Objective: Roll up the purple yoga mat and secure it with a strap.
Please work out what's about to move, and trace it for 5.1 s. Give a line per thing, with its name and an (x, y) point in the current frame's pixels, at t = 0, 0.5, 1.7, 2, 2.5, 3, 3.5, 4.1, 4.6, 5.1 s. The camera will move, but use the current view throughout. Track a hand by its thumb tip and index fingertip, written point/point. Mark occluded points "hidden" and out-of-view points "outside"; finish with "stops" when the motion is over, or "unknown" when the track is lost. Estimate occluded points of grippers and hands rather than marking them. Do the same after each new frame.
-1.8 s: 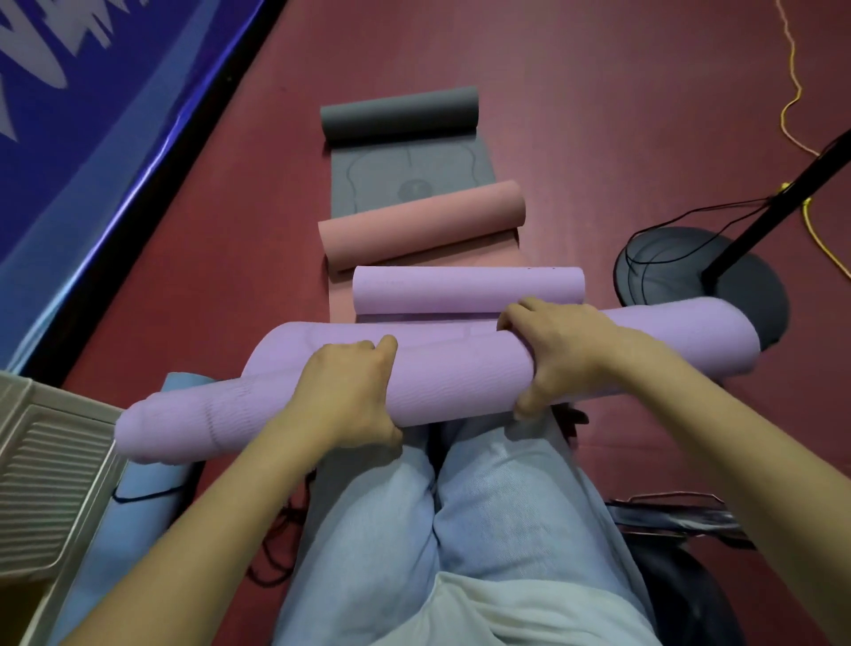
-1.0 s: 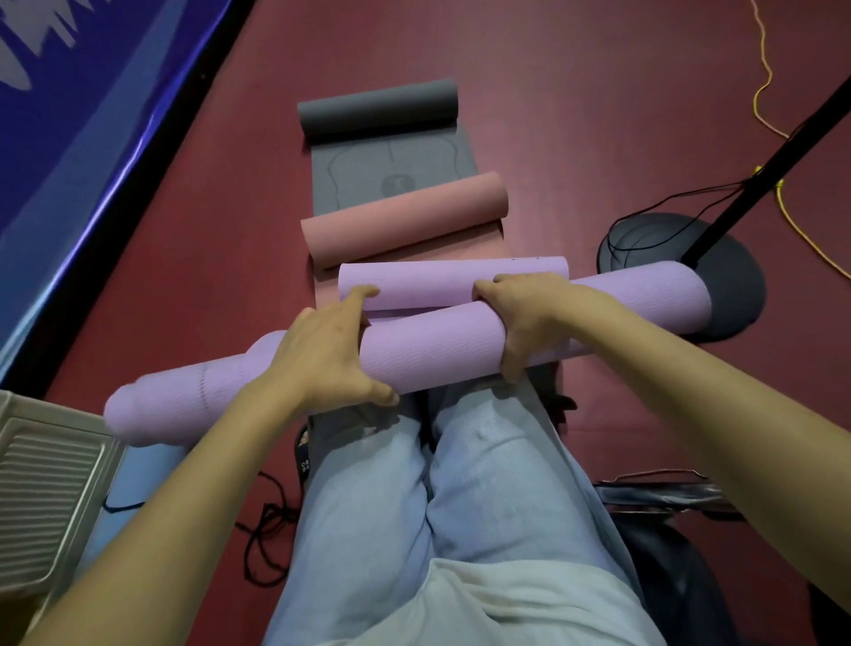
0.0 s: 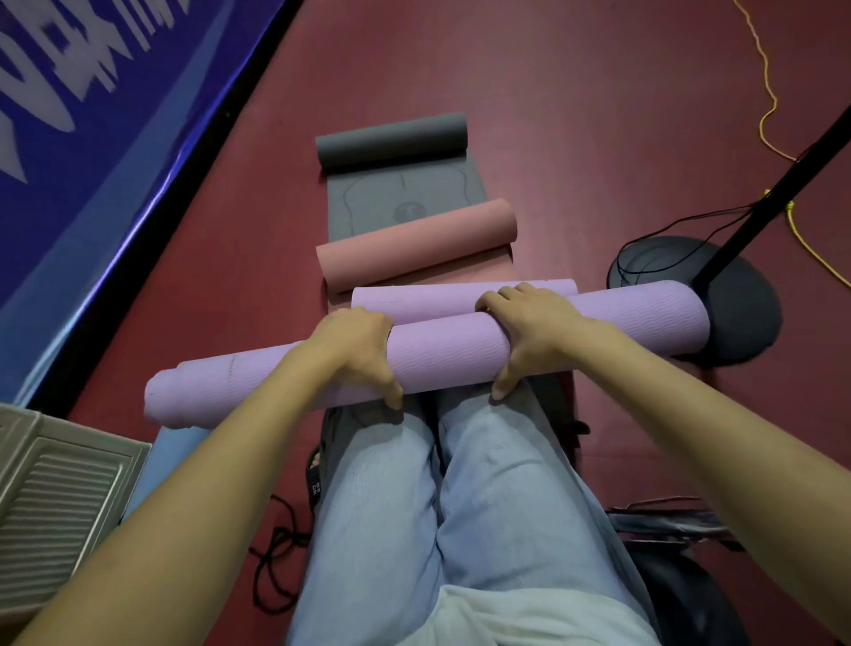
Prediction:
purple yoga mat: (432, 354) (435, 378) (436, 440) (436, 433) (445, 415) (445, 395) (439, 392) (429, 459) (422, 429) (419, 418)
left hand: (401, 405)/(382, 354) (392, 435)/(378, 378) (413, 516)/(398, 435) (419, 493)/(412, 387) (417, 512)/(397, 387) (424, 453)/(406, 383) (422, 447)/(408, 381) (376, 548)/(382, 451) (395, 491)/(397, 419) (405, 449)/(387, 402)
right hand: (493, 401)/(480, 320) (504, 423)/(494, 341) (525, 486)/(494, 398) (525, 469)/(493, 386) (512, 461)/(481, 374) (504, 417)/(483, 342) (583, 436)/(545, 334) (587, 497)/(540, 406) (577, 462)/(508, 379) (569, 436)/(529, 357)

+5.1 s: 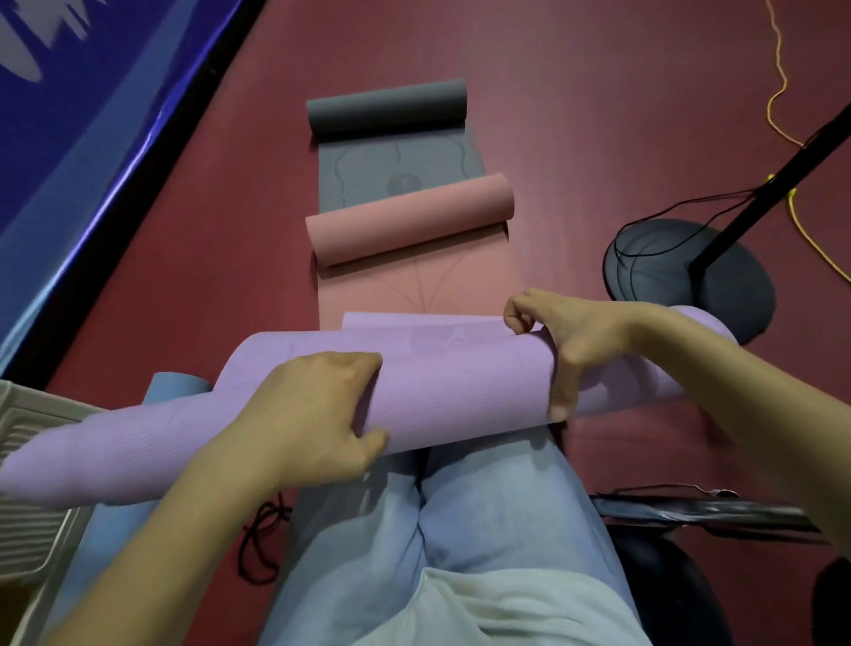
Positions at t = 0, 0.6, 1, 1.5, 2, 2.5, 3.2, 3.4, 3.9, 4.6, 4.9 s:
purple yoga mat: (406, 400) (413, 390) (415, 382) (414, 405) (418, 419) (414, 399) (420, 384) (427, 379) (416, 373) (428, 423) (415, 396)
left hand: (389, 432)/(372, 382) (402, 487)/(376, 379) (412, 476)/(388, 339) (381, 471)/(380, 384) (392, 501)/(387, 410) (393, 460)/(390, 395) (406, 432)/(389, 348) (411, 450)/(383, 341) (402, 437)/(382, 360) (396, 482)/(372, 416) (420, 449)/(384, 330)
right hand: (561, 421)/(522, 338) (543, 407)/(512, 327) (537, 433)/(509, 327) (547, 456)/(527, 360) (556, 486)/(521, 382) (528, 459)/(513, 345) (519, 424)/(501, 341) (518, 415)/(494, 322) (500, 385)/(496, 321) (505, 425)/(523, 360) (489, 362)/(503, 333)

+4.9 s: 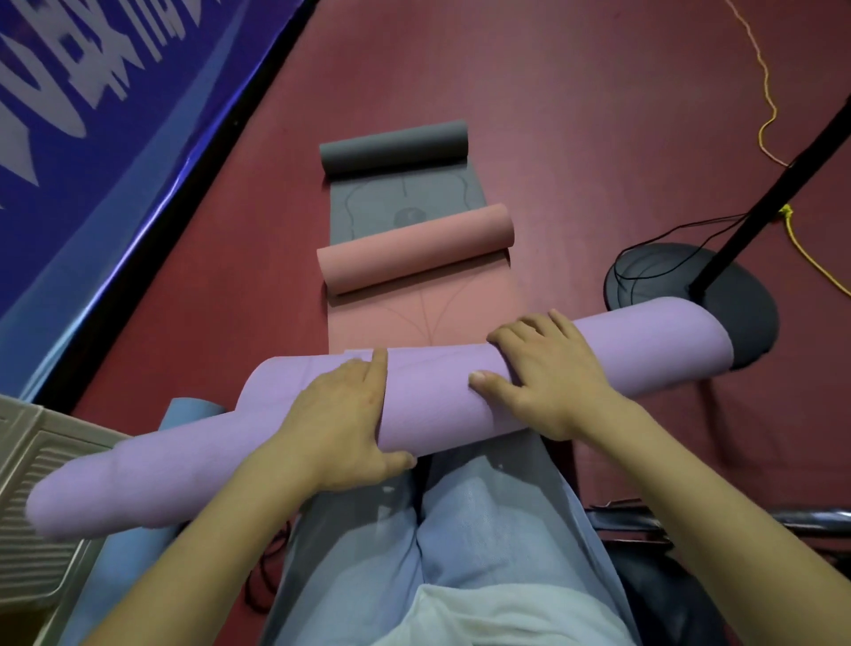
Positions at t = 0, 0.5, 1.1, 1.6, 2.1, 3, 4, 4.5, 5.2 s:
purple yoga mat: (410, 406) (423, 387) (413, 450) (413, 428) (418, 416) (419, 394) (425, 439) (422, 408) (436, 399)
left hand: (413, 455)/(382, 346) (421, 453)/(396, 368) (391, 516)/(369, 437) (403, 491)/(388, 425) (413, 464)/(417, 355) (411, 454)/(388, 383) (413, 509)/(401, 439) (408, 444)/(420, 371) (424, 484)/(407, 376)
right hand: (475, 373)/(493, 348) (466, 332)/(499, 338) (463, 394)/(502, 402) (486, 367)/(513, 374) (489, 368)/(499, 358) (472, 325)/(493, 338) (491, 358)/(517, 377) (546, 331)/(554, 344) (538, 325)/(560, 350)

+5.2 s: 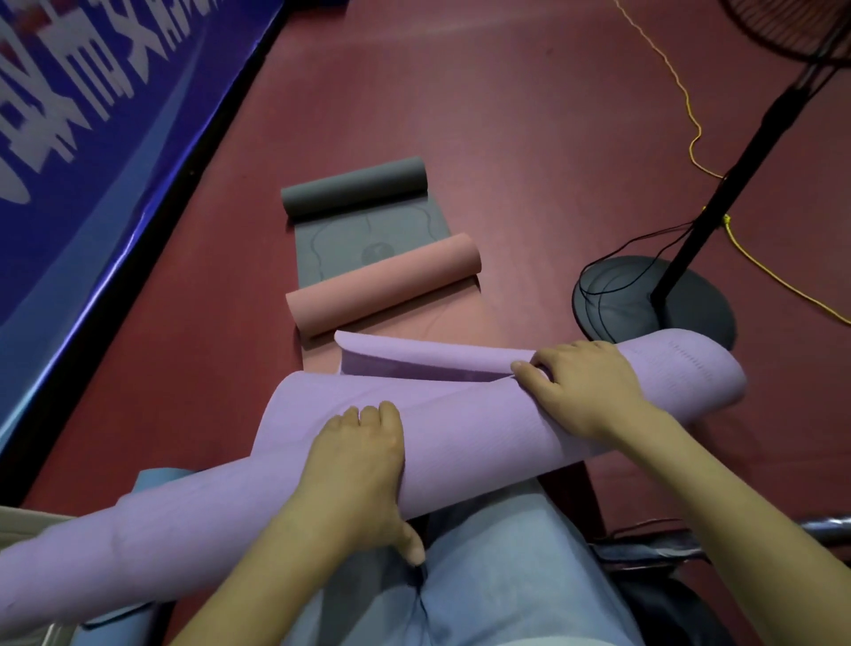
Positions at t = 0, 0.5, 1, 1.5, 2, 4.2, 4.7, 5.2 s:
purple yoga mat: (425, 450) (418, 460) (424, 506) (405, 469) (410, 453) (346, 468) (340, 438) (344, 451)
left hand: (423, 547)/(393, 430) (387, 546)/(377, 450) (388, 617)/(379, 503) (382, 543)/(386, 468) (383, 489)/(377, 417) (249, 546)/(298, 399) (309, 556)/(276, 425) (295, 541)/(291, 420)
right hand: (518, 362)/(542, 383) (511, 382)/(544, 403) (520, 424)/(556, 450) (527, 357)/(547, 378) (580, 350)/(590, 361) (456, 380)/(476, 396) (464, 370)/(473, 378) (462, 365)/(476, 372)

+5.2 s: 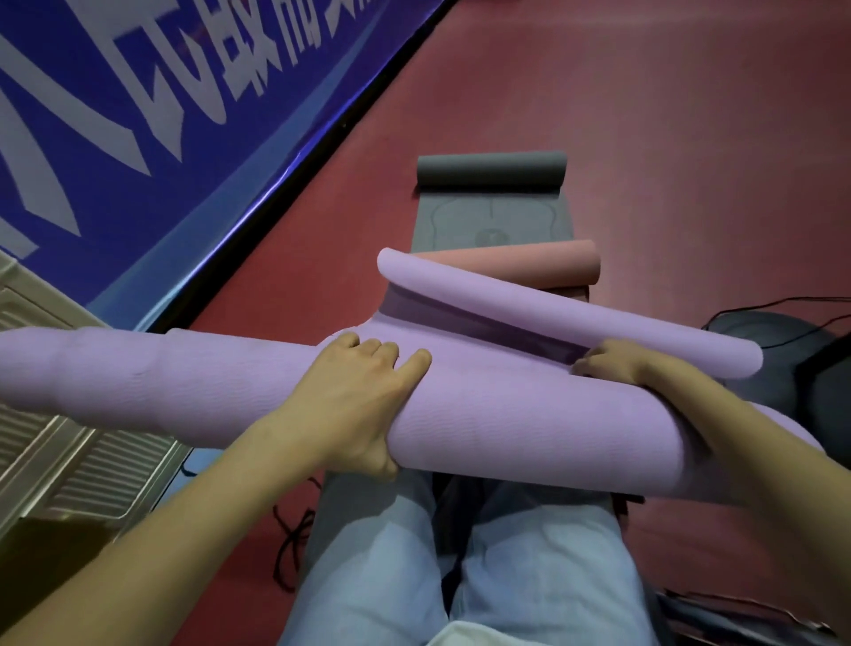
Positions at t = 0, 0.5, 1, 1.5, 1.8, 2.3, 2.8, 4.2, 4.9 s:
purple yoga mat: (439, 410) (432, 463) (422, 427) (442, 409) (445, 415) (436, 414) (441, 434) (455, 416) (451, 447)
left hand: (389, 469)/(409, 365) (385, 560)/(387, 443) (407, 490)/(408, 408) (417, 456)/(439, 357) (429, 512)/(410, 352) (412, 489)/(386, 396) (403, 494)/(396, 424) (434, 483)/(409, 388) (427, 515)/(419, 430)
right hand: (569, 370)/(580, 382) (561, 389)/(575, 404) (563, 347)/(582, 291) (581, 346)/(629, 319) (569, 341)/(614, 309) (562, 335)/(607, 315) (575, 362)/(624, 354) (562, 333)/(625, 315) (577, 349)/(644, 335)

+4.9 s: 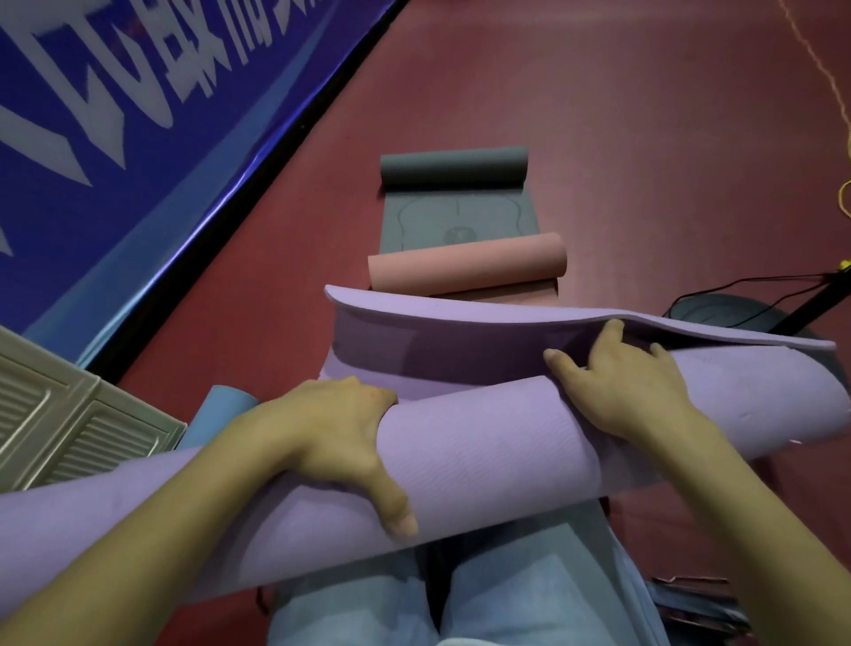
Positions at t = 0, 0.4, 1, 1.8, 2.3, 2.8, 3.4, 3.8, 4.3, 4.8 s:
purple yoga mat: (432, 456) (433, 426) (446, 421) (429, 463) (438, 434) (435, 410) (432, 450) (408, 446) (369, 376) (351, 314)
left hand: (411, 534)/(397, 442) (415, 429)/(414, 344) (407, 521)/(394, 394) (428, 552)/(396, 443) (423, 486)/(420, 387) (434, 404)/(406, 364) (411, 530)/(397, 418) (419, 444)/(412, 368) (425, 461)/(406, 470) (460, 422)/(414, 384)
right hand: (552, 345)/(615, 327) (559, 325)/(592, 311) (548, 325)/(567, 327) (538, 333)/(562, 332) (541, 357)/(552, 343) (503, 344)/(518, 354) (507, 352)/(532, 378) (454, 552)/(437, 395) (439, 417)/(402, 307) (442, 400)/(447, 273)

